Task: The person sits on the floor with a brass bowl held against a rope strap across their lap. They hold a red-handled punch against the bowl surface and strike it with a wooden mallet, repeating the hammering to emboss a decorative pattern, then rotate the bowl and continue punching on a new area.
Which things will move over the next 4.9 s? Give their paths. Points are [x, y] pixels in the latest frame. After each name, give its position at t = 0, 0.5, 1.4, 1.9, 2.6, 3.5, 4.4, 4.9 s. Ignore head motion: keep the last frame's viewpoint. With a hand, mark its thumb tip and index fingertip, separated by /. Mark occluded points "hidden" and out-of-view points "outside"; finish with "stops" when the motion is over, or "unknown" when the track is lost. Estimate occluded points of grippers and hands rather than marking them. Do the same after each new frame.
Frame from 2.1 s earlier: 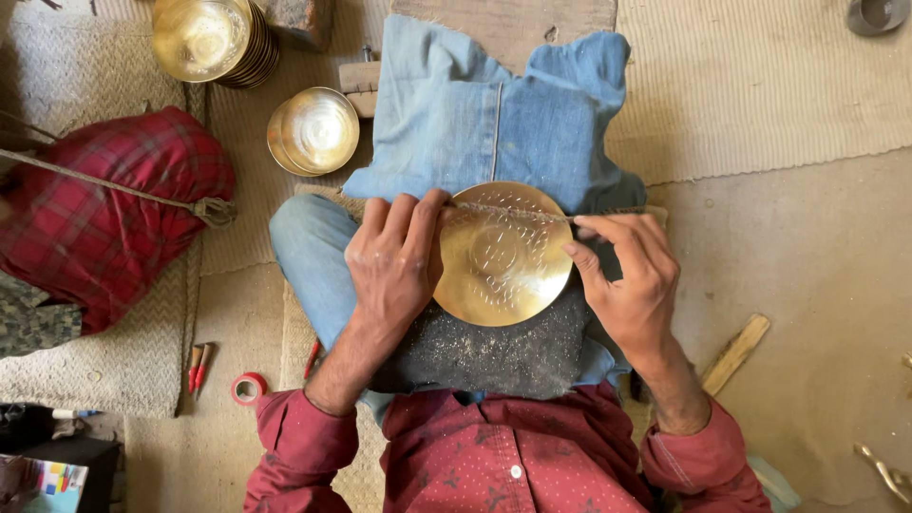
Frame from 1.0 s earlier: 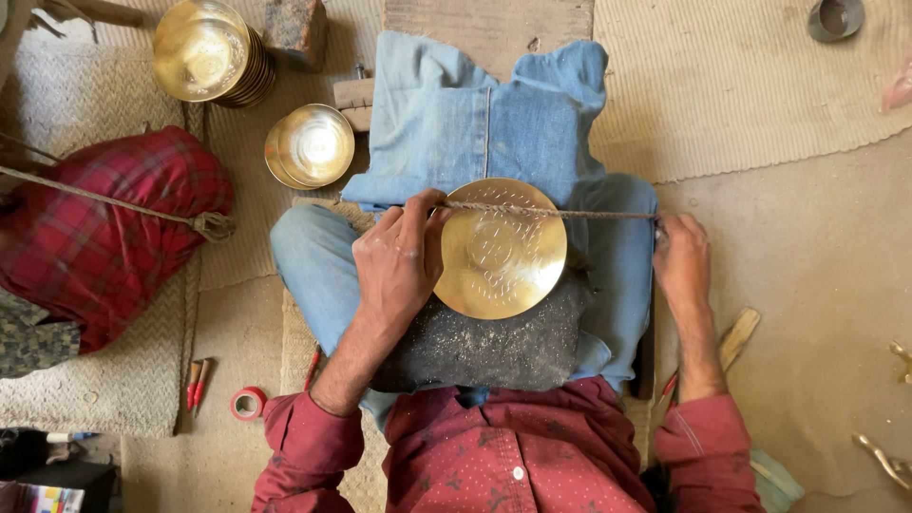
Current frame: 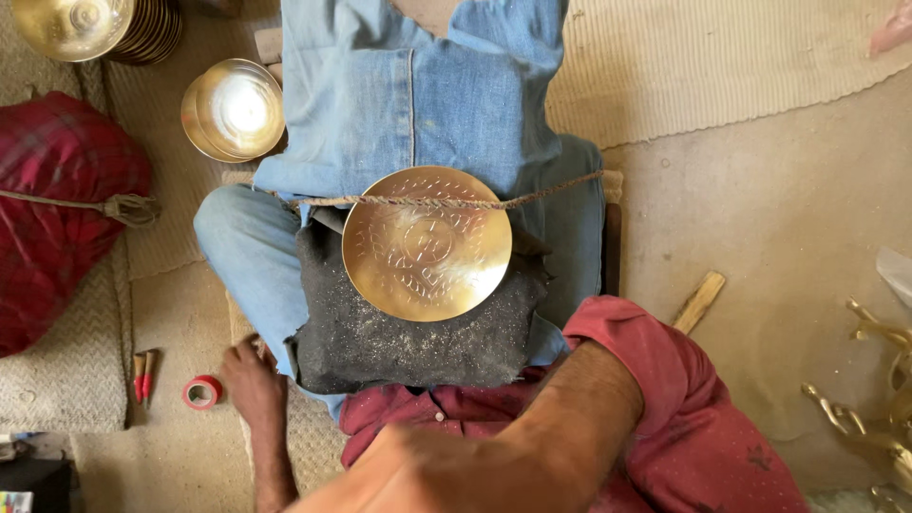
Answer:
red-handled metal punch: hidden hidden [403, 243] [450, 235] [462, 245] stops
dark wooden mallet: [611, 254] [611, 254] [611, 282] [726, 236] [609, 198] [573, 187] [574, 197] [588, 224]
left hand: [269, 337]/[253, 322] [256, 333]/[250, 332] [406, 261]/[397, 216] [466, 251]/[453, 220] [469, 262]/[458, 222] [471, 263]/[463, 228] [472, 262]/[463, 221] [472, 262]/[462, 232]
right hand: outside outside [606, 297]/[623, 241] [671, 291]/[702, 240] [616, 280]/[641, 207] [609, 248]/[582, 177] [635, 247]/[598, 160] [637, 253]/[593, 167]

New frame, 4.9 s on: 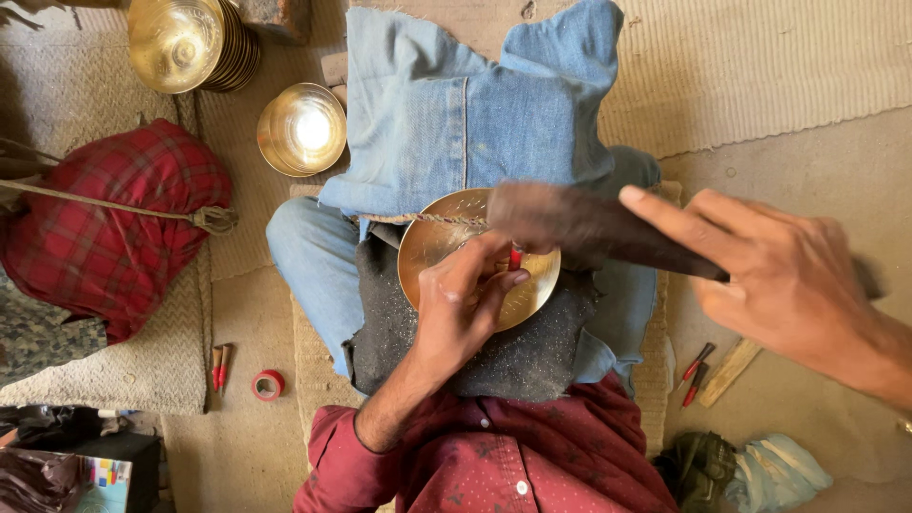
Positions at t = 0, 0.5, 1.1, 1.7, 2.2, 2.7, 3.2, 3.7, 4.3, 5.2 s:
dark wooden mallet: [641, 238] [640, 214] [638, 203] [641, 237] [664, 199] [768, 171] [623, 238] [646, 211] [633, 248] [620, 239]
left hand: [519, 274]/[511, 245] [520, 279]/[512, 237] [521, 279]/[515, 245] [522, 281]/[519, 238] [517, 276]/[511, 233] [515, 284]/[512, 242] [514, 285]/[509, 240] stops
right hand: [695, 270]/[648, 182] [678, 262]/[701, 159] [666, 288]/[647, 201] [695, 280]/[648, 196] [681, 279]/[680, 178] [682, 261]/[741, 170] [671, 285]/[630, 210] [676, 279]/[666, 180] [674, 283]/[646, 206] [660, 297]/[631, 210]

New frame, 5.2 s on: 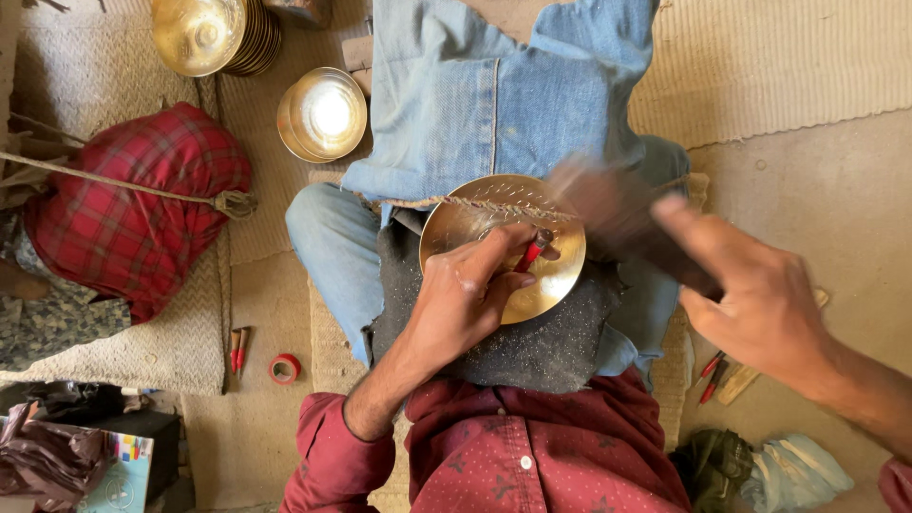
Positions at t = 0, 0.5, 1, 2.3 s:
red-handled metal punch: [534, 251] [535, 251] [533, 253] [477, 256]
dark wooden mallet: [644, 231] [664, 208] [663, 246] [615, 211]
left hand: [527, 278]/[526, 234] [528, 279]/[528, 232] [526, 278]/[528, 236] [489, 263]/[469, 239]
right hand: [683, 292]/[658, 201] [682, 281]/[688, 180] [696, 280]/[684, 181] [645, 261]/[673, 181]

